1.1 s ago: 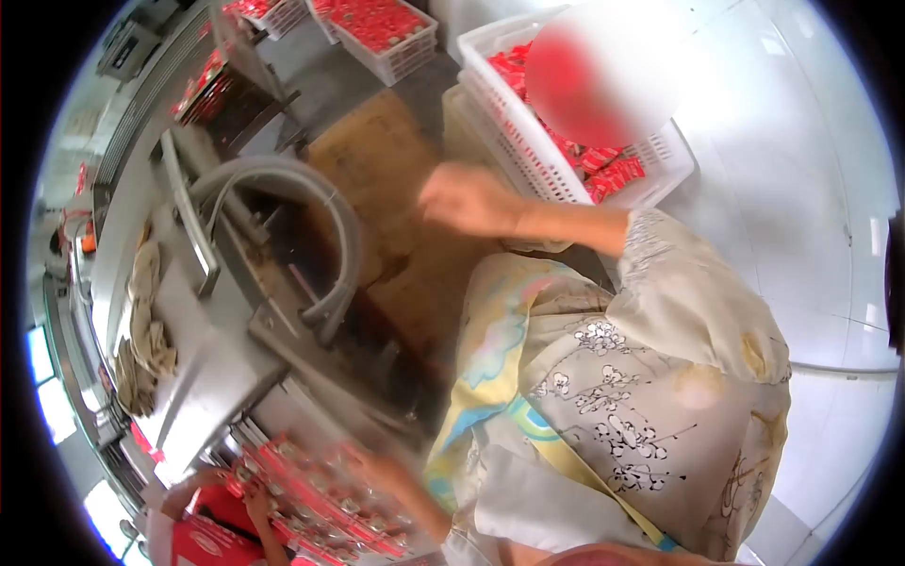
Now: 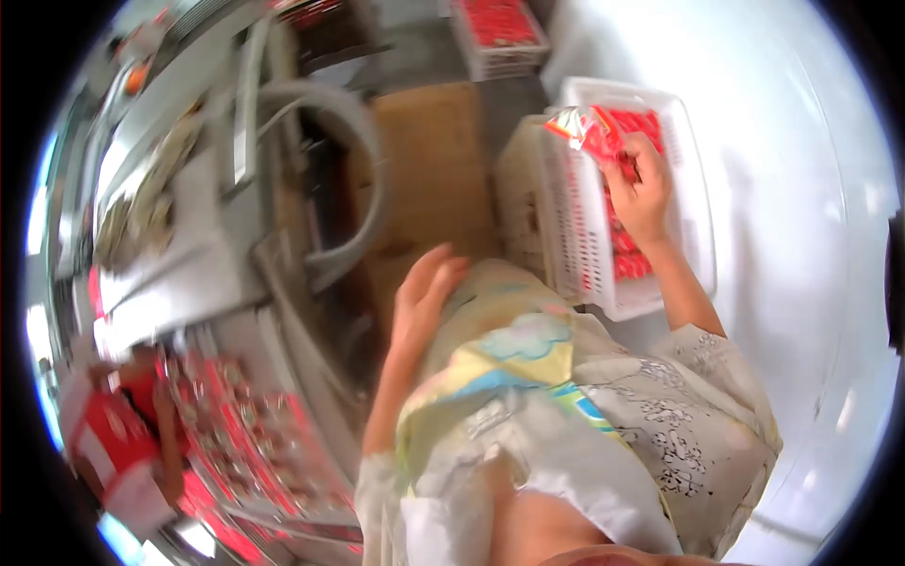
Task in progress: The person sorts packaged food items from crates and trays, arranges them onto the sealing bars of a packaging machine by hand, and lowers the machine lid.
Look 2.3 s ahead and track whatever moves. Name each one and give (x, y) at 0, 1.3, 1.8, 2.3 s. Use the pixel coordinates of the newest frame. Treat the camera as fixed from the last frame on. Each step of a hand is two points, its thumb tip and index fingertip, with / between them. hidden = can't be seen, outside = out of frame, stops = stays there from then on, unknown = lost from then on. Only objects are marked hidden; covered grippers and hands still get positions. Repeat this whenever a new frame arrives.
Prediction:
red and clear food packet: (588, 132) (263, 419) (283, 384) (284, 384)
left hand: (445, 266)/(448, 249) (278, 424)/(278, 415) (302, 396)/(289, 399) (303, 400)/(289, 402)
right hand: (607, 154)/(617, 150) (264, 415)/(267, 411) (283, 370)/(286, 355) (296, 368)/(295, 350)

